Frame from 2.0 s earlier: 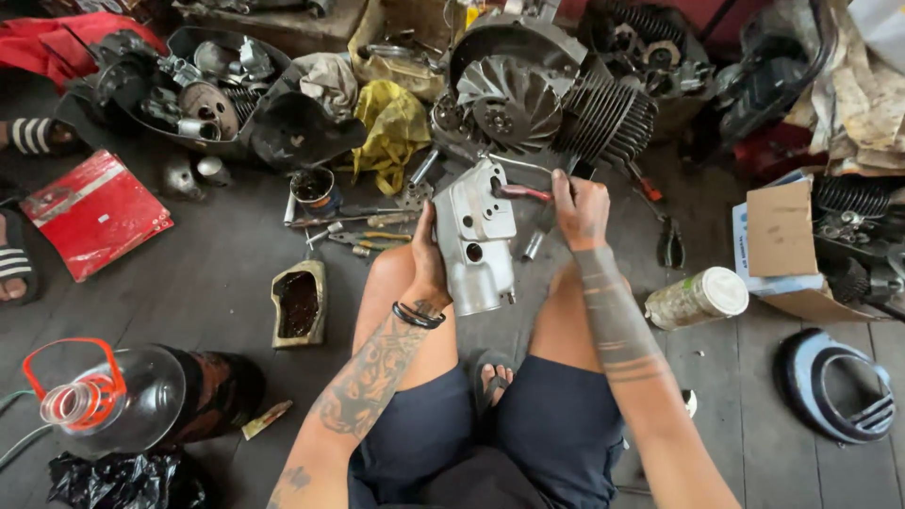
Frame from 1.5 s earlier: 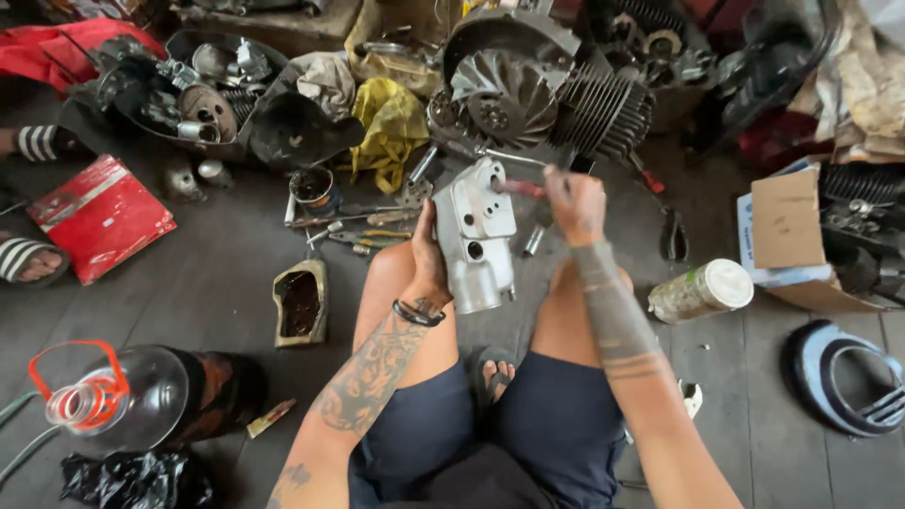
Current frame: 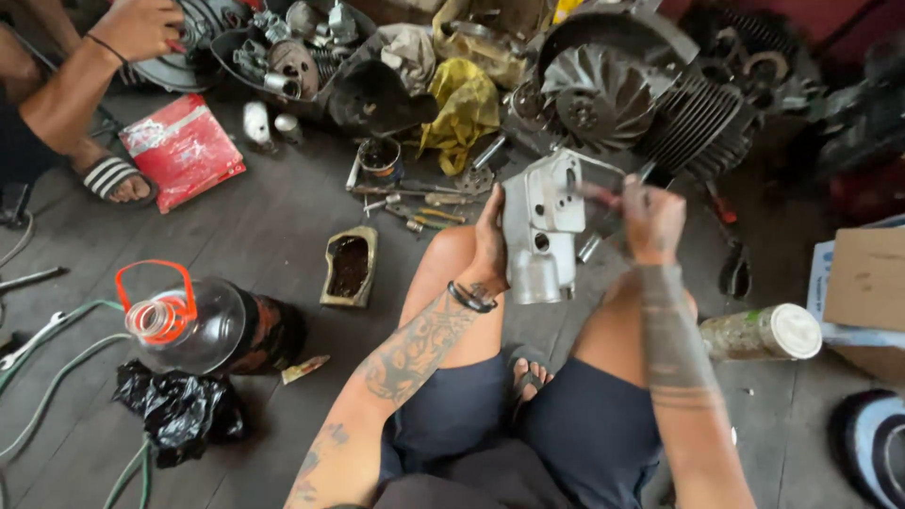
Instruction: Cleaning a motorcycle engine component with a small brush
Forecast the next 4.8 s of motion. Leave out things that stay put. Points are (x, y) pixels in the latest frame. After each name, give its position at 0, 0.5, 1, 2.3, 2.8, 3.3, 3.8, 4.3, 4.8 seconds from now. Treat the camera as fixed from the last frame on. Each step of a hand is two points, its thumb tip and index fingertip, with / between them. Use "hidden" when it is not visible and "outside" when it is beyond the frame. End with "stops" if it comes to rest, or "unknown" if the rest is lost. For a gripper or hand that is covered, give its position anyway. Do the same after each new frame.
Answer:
silver metal carburetor housing: (542, 229) (551, 231) (548, 225) (545, 236) (541, 226) (538, 244) (526, 235) (585, 265) (618, 284)
small red-handled brush: (604, 195) (581, 237) (614, 194) (581, 233) (610, 201) (609, 229) (558, 264) (704, 237) (699, 295)
left hand: (498, 182)/(523, 187) (509, 181)/(523, 184) (509, 180)/(528, 183) (509, 187)/(518, 184) (503, 170)/(547, 181) (493, 190)/(526, 201) (486, 182)/(523, 188) (545, 212)/(575, 218) (603, 216)/(636, 222)
right hand: (631, 185)/(640, 222) (626, 194)/(635, 233) (635, 185)/(639, 223) (616, 199)/(627, 236) (644, 188)/(653, 217) (636, 201)/(631, 236) (605, 212)/(617, 238) (755, 231)/(746, 271) (779, 270)/(772, 294)

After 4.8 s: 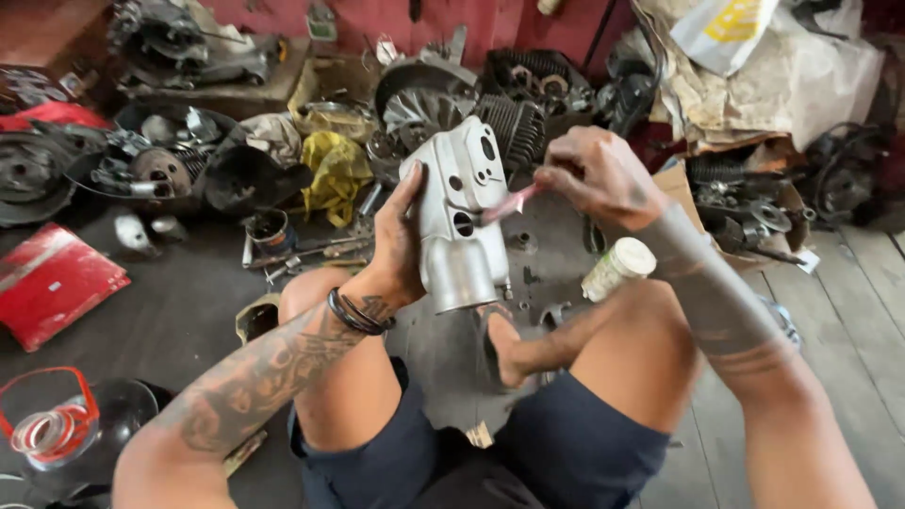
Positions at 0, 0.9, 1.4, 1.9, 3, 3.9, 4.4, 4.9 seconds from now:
silver metal carburetor housing: (457, 212) (406, 182) (424, 189) (433, 195) (427, 171) (424, 188) (426, 175) (425, 179)
small red-handled brush: (515, 201) (474, 115) (475, 101) (479, 142) (462, 141) (463, 158) (471, 118) (461, 148)
left hand: (416, 158)/(454, 167) (370, 133)/(395, 149) (397, 154)/(409, 153) (417, 145)/(428, 158) (414, 120)/(426, 137) (399, 137)/(416, 158) (404, 125)/(423, 149) (401, 128)/(418, 147)
right hand: (546, 160)/(557, 181) (490, 122)/(502, 127) (493, 114)/(506, 121) (494, 134)/(514, 136) (484, 139)/(505, 146) (481, 154)/(502, 156) (490, 134)/(513, 152) (482, 143)/(501, 151)

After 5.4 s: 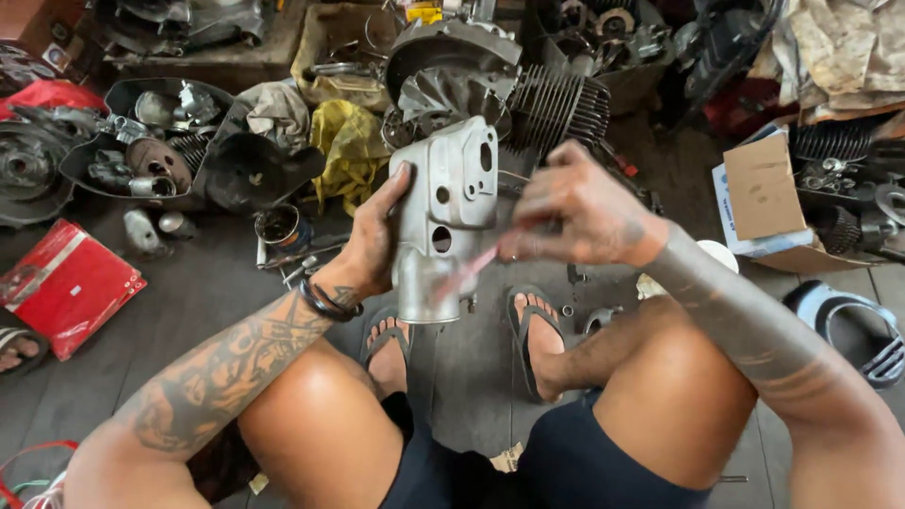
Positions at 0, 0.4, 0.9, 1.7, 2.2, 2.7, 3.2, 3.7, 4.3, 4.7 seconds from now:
silver metal carburetor housing: (441, 219) (440, 224) (430, 228) (445, 238) (448, 247) (446, 248) (441, 240) (429, 240) (422, 244) (438, 250)
small red-handled brush: (478, 263) (493, 174) (495, 178) (507, 179) (519, 162) (514, 167) (483, 209) (477, 196) (462, 221) (473, 224)
left hand: (408, 156)/(452, 172) (412, 169)/(439, 171) (418, 186)/(428, 165) (413, 190)/(444, 200) (442, 197)/(451, 194) (429, 195)/(444, 189) (406, 202)/(433, 188) (396, 193)/(435, 194) (414, 192)/(429, 187) (413, 209)/(438, 202)
right hand: (504, 232)/(533, 226) (519, 192)/(546, 197) (526, 190)/(552, 192) (535, 185)/(554, 190) (540, 177)/(559, 185) (541, 181)/(561, 187) (516, 199)/(519, 191) (507, 200)/(512, 195) (497, 217)/(520, 228) (507, 218)/(528, 223)

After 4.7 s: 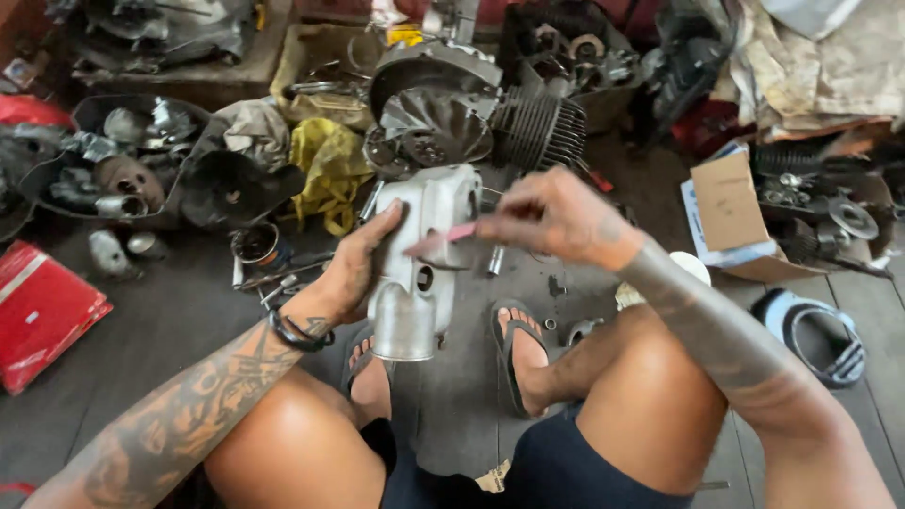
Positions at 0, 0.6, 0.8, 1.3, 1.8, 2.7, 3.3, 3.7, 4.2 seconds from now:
silver metal carburetor housing: (421, 260) (415, 245) (415, 249) (412, 237) (413, 240) (384, 255) (378, 244) (384, 245) (392, 241)
small red-handled brush: (455, 233) (448, 256) (463, 219) (463, 189) (454, 282) (471, 146) (421, 162) (453, 241) (442, 193)
left hand: (395, 219)/(420, 213) (385, 194)/(418, 202) (381, 195)/(427, 202) (384, 185)/(404, 178) (378, 192)/(412, 196) (363, 204)/(369, 200) (361, 195)/(372, 188) (350, 212)/(376, 198) (357, 192)/(373, 185)
right hand: (489, 227)/(510, 231) (485, 237)/(512, 246) (491, 220)/(520, 236) (496, 202)/(516, 222) (480, 259)/(501, 263) (494, 185)/(486, 167) (458, 181)/(452, 180) (478, 229)/(476, 239) (476, 202)/(476, 211)

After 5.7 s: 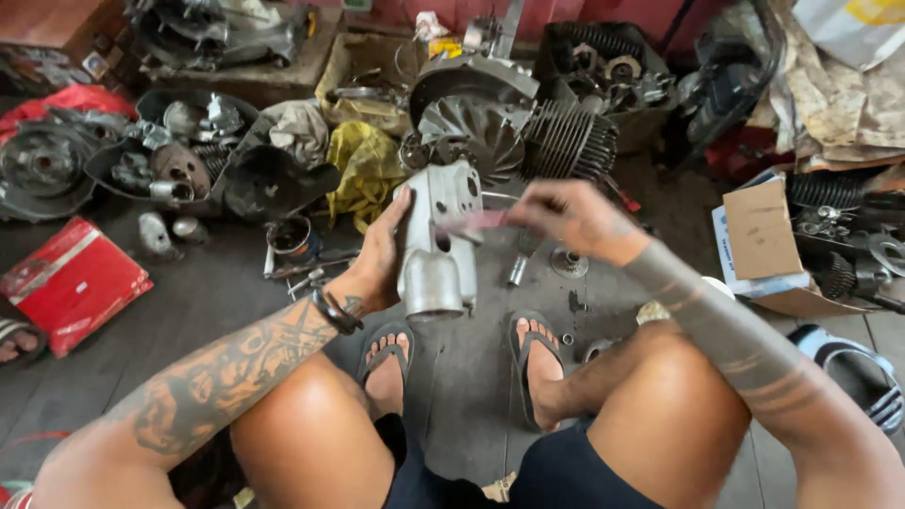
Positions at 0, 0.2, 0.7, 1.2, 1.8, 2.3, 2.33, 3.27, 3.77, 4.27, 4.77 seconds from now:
silver metal carburetor housing: (437, 239) (444, 241) (445, 244) (447, 243) (444, 249) (456, 255) (457, 255) (422, 237) (435, 251) (443, 245) (437, 238)
small red-handled brush: (482, 219) (492, 193) (470, 257) (482, 237) (480, 243) (476, 251) (476, 251) (470, 265) (510, 182) (501, 210) (493, 237)
left hand: (431, 183)/(442, 182) (423, 188)/(435, 193) (417, 200)/(460, 206) (435, 186)/(447, 189) (417, 191)/(429, 204) (430, 211)/(457, 221) (431, 211)/(459, 220) (394, 191)/(413, 196) (398, 201)/(434, 214) (404, 198)/(438, 205) (402, 192)/(426, 193)
right hand: (514, 216)/(522, 232) (523, 201)/(528, 211) (506, 220)/(513, 227) (514, 217)/(517, 230) (522, 227)/(525, 239) (846, 28)/(835, 45) (872, 16)/(866, 39) (517, 247)/(508, 247) (571, 191)/(566, 195) unknown

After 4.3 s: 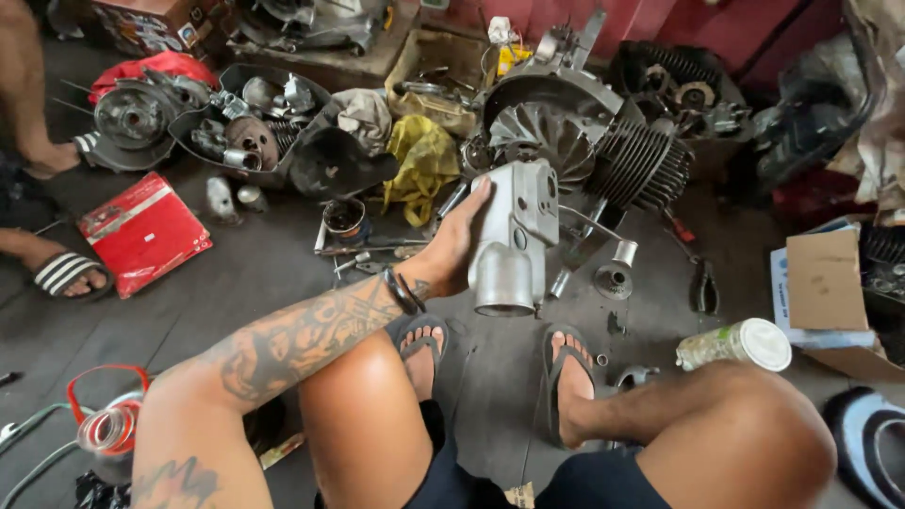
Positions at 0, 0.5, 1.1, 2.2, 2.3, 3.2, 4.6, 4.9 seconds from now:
small red-handled brush: (569, 212) (556, 238) (565, 239) (563, 274) (589, 224) (571, 230) (563, 218) (563, 221)
left hand: (485, 185)/(511, 197) (484, 178)/(498, 184) (493, 172)/(513, 187) (495, 194)/(519, 223) (496, 191)/(517, 227) (485, 204)/(504, 200) (483, 204)/(494, 193) (475, 192)/(493, 204)

